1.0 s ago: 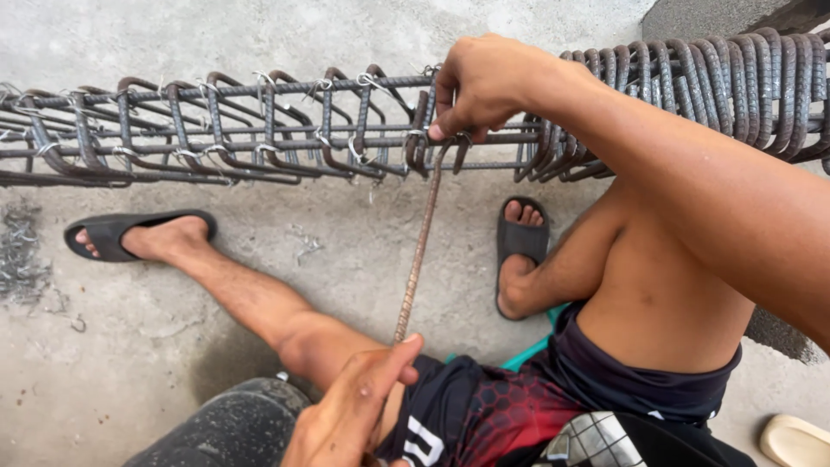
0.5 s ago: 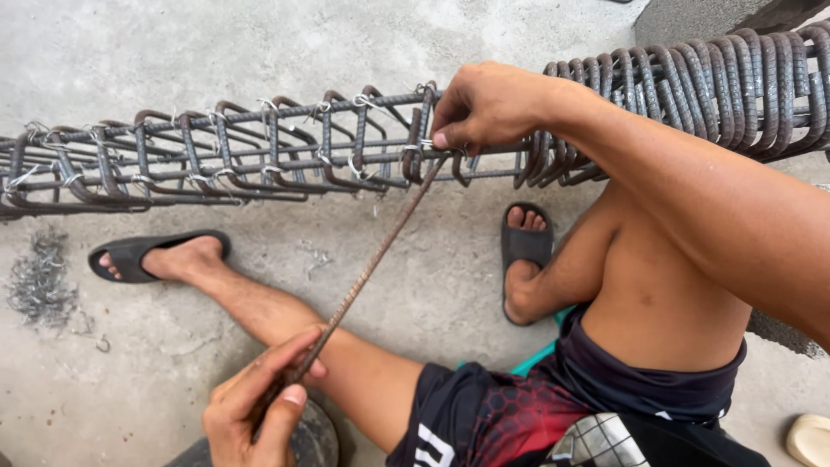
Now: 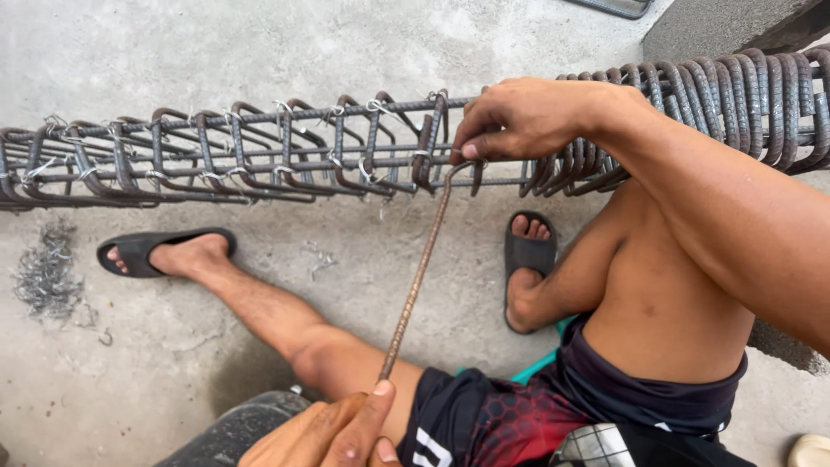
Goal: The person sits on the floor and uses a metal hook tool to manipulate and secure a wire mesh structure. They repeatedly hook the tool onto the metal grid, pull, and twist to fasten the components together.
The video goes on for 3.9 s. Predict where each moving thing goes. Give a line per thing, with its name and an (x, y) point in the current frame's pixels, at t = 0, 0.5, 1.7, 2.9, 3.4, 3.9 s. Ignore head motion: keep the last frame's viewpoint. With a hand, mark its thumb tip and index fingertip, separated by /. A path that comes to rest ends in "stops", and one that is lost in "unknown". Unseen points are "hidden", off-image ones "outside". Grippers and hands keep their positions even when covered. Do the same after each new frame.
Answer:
rusty rebar hook tool: (406, 311) (409, 305) (306, 262) (309, 296) (310, 280) (301, 271)
left hand: (381, 423)/(384, 392) (368, 444)/(387, 407) (143, 308)/(214, 338) (256, 363)/(253, 349) (190, 355)/(238, 335) (205, 383)/(237, 322)
right hand: (467, 155)/(460, 158) (461, 160)/(453, 169) (479, 201)/(461, 175) (467, 200)/(450, 179) (472, 161)/(452, 158) (476, 167)/(456, 163)

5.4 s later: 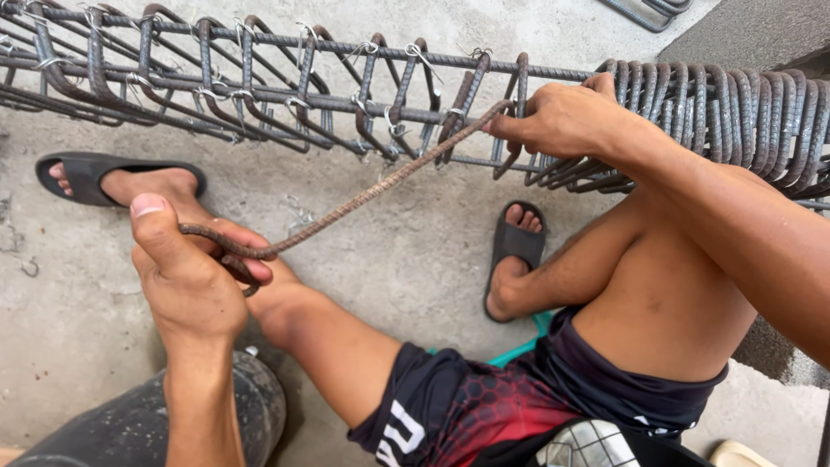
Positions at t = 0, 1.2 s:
rusty rebar hook tool: (335, 215) (375, 229)
left hand: (126, 213)/(252, 247) (249, 261)/(318, 251)
right hand: (486, 120)/(536, 156) (517, 171)/(538, 49)

